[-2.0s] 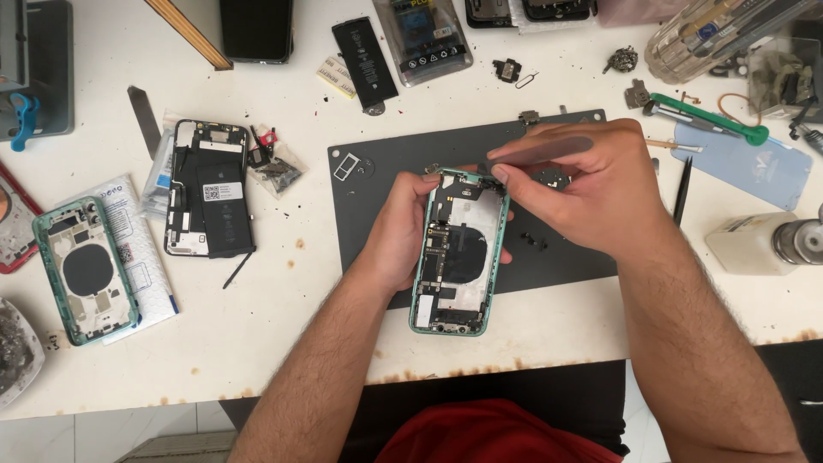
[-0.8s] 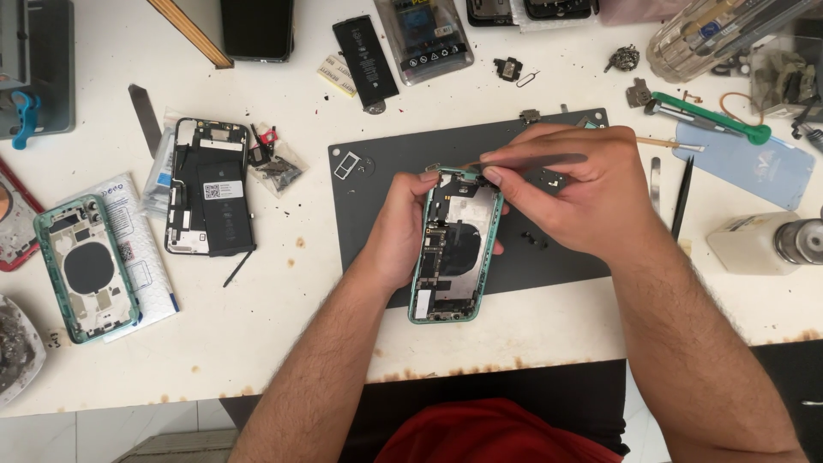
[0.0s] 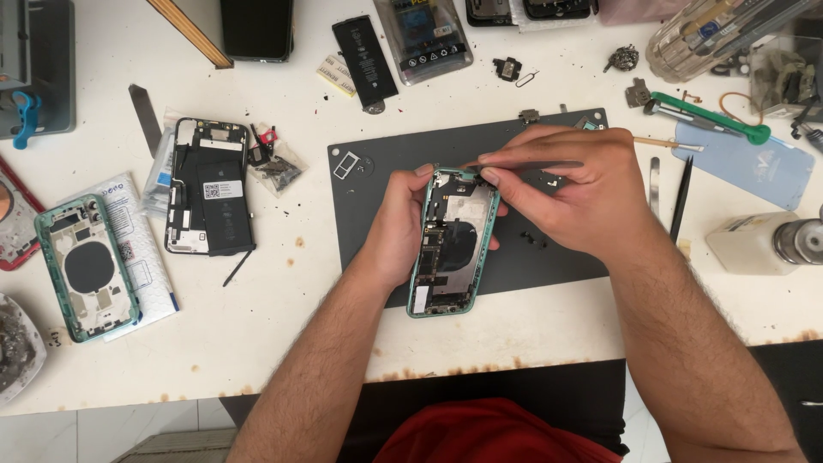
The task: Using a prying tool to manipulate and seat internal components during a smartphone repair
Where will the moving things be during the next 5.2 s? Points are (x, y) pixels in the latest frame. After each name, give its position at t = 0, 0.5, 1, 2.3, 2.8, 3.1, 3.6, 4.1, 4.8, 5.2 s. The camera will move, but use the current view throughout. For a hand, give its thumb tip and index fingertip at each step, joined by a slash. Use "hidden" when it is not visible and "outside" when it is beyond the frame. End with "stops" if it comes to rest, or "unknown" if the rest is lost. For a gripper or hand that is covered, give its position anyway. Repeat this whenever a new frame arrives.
wide flat metal pry blade: (525, 165) (527, 167) (524, 164) (510, 179) (509, 178) (592, 201) (688, 228) (688, 231) stops
slim metal spudger: (655, 198) (655, 198) (655, 198) (655, 198) (655, 198) (655, 198) (655, 198) (760, 245) (551, 312) (546, 300)
left hand: (429, 171)/(497, 183) (429, 171)/(497, 180) (429, 172)/(495, 191) (426, 167)/(489, 201) (424, 168)/(485, 202) (423, 164)/(495, 161) (424, 155)/(492, 159) (416, 157)/(486, 160) (418, 159)/(498, 156) (433, 165)/(512, 162)
right hand: (484, 171)/(482, 161) (483, 172)/(482, 167) (481, 171)/(479, 163) (479, 174)/(466, 170) (471, 177)/(465, 168) (534, 143)/(531, 131) (695, 253)/(696, 277) (666, 228)/(683, 246) (489, 264)/(475, 258) (494, 253)/(480, 240)

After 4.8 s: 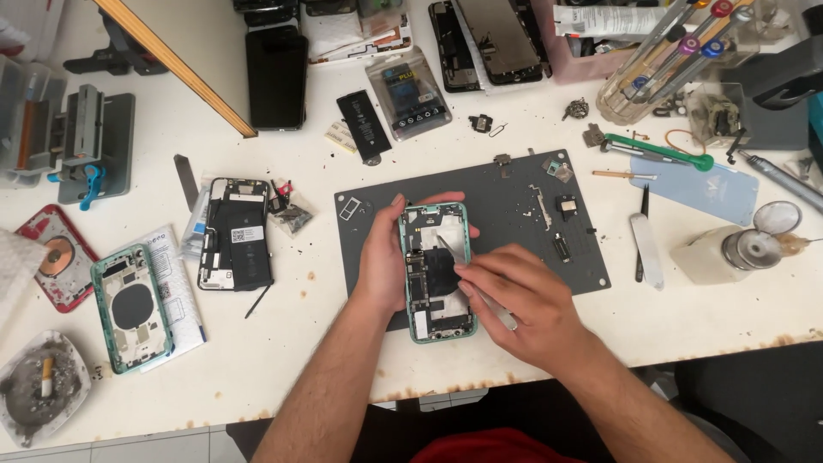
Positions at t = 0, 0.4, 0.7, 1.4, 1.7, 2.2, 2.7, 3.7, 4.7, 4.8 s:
open green phone chassis with logic board: (437, 271) (440, 275) (439, 277) (442, 280) (441, 283) (439, 288) (440, 288) (447, 283) (451, 277) (451, 278)
slim metal spudger: (482, 287) (480, 281) (492, 271) (490, 263) (491, 260) (494, 255) (492, 256) (477, 260) (459, 262) (460, 262)
left hand: (405, 198)/(470, 193) (415, 201)/(480, 196) (420, 202)/(484, 202) (425, 206)/(489, 206) (421, 208)/(486, 211) (426, 208)/(493, 216) (428, 208)/(492, 217) (426, 211)/(481, 213) (420, 206)/(487, 201) (418, 206)/(485, 200)
right hand: (467, 279)/(453, 274) (472, 271)/(458, 259) (483, 271)/(473, 258) (491, 260)/(488, 247) (490, 262)/(487, 247) (493, 263)/(493, 249) (491, 262)/(490, 250) (482, 266)/(482, 257) (464, 267)/(461, 252) (462, 265)/(457, 248)

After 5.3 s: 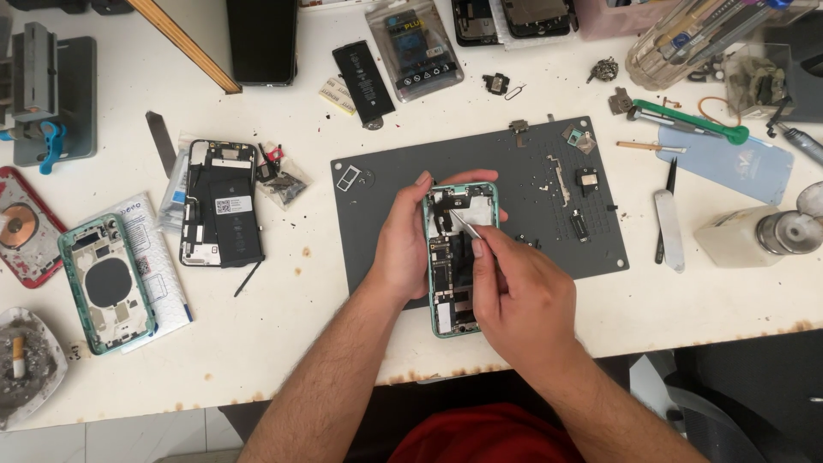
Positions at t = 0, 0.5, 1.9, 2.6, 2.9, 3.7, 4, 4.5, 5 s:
slim metal spudger: (481, 242) (508, 233) (518, 241) (517, 241) (521, 239) stops
left hand: (430, 178)/(506, 171) (436, 170)/(494, 168) (439, 186)/(506, 187) (441, 189)/(512, 192) stops
right hand: (481, 242)/(471, 234) (516, 244)/(511, 228) (504, 241)/(506, 235) stops

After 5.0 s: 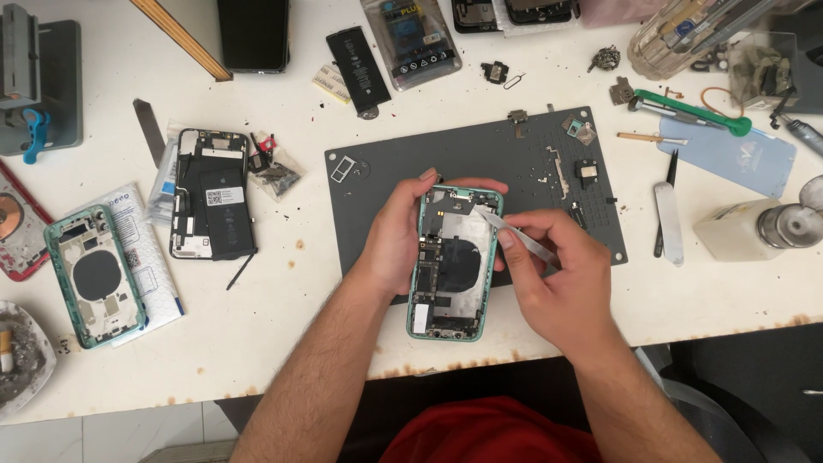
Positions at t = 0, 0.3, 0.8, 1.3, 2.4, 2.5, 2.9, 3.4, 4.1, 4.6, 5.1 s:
open green phone chassis with logic board: (455, 264) (452, 255) (450, 243) stops
slim metal spudger: (521, 238) (526, 251) (632, 183) (561, 174) (584, 129) (581, 130) (564, 163) (537, 180) (565, 141) (555, 165) (553, 170)
left hand: (437, 180)/(512, 187) (430, 175)/(505, 180) (421, 163)/(496, 173) (420, 152)/(499, 165) (427, 168)/(499, 175) (426, 168)/(500, 175) (428, 165)/(497, 177) (427, 165)/(495, 175) (421, 164)/(494, 176) (432, 163)/(487, 174) (431, 162)/(488, 174)
right hand: (500, 236)/(501, 227) (527, 258)/(526, 244) (612, 188)/(608, 173) (534, 175)/(540, 168) (579, 120)/(580, 125) (575, 121)/(571, 120) (546, 166)/(541, 156) (517, 183)/(516, 174) (558, 147)/(549, 136) (527, 168)/(526, 161) (522, 174)/(514, 169)

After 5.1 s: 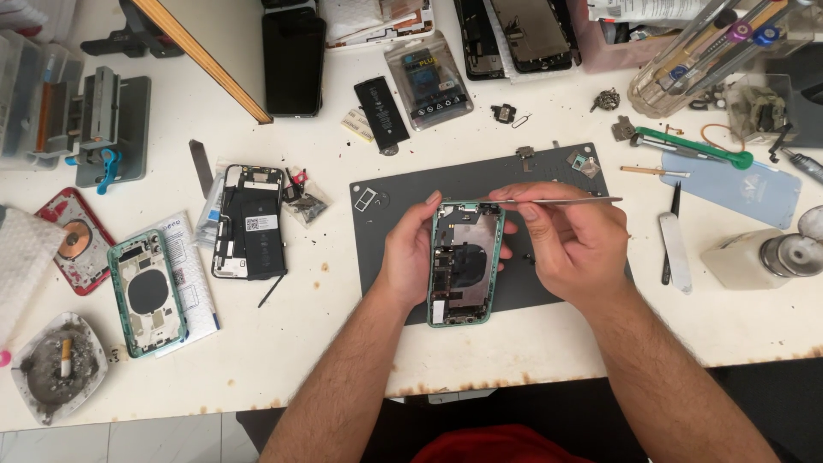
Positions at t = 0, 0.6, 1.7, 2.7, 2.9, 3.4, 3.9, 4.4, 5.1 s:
slim metal spudger: (550, 201) (542, 211) (542, 221) (548, 213) (549, 211) (548, 214) (546, 221) stops
left hand: (443, 193)/(496, 204) (444, 197)/(495, 206) (448, 196)/(499, 215) (448, 198)/(500, 224) (448, 196)/(500, 223) (450, 197)/(499, 220) (452, 202)/(488, 215) (448, 195)/(495, 220) (449, 198)/(493, 221)
right hand: (523, 204)/(516, 199) (507, 206)/(502, 205) (506, 217)/(497, 220) (508, 215)/(507, 211) (508, 216)/(509, 210) (508, 214)/(506, 209) (503, 219)/(501, 215) (501, 218)/(492, 222) (498, 219)/(497, 220)

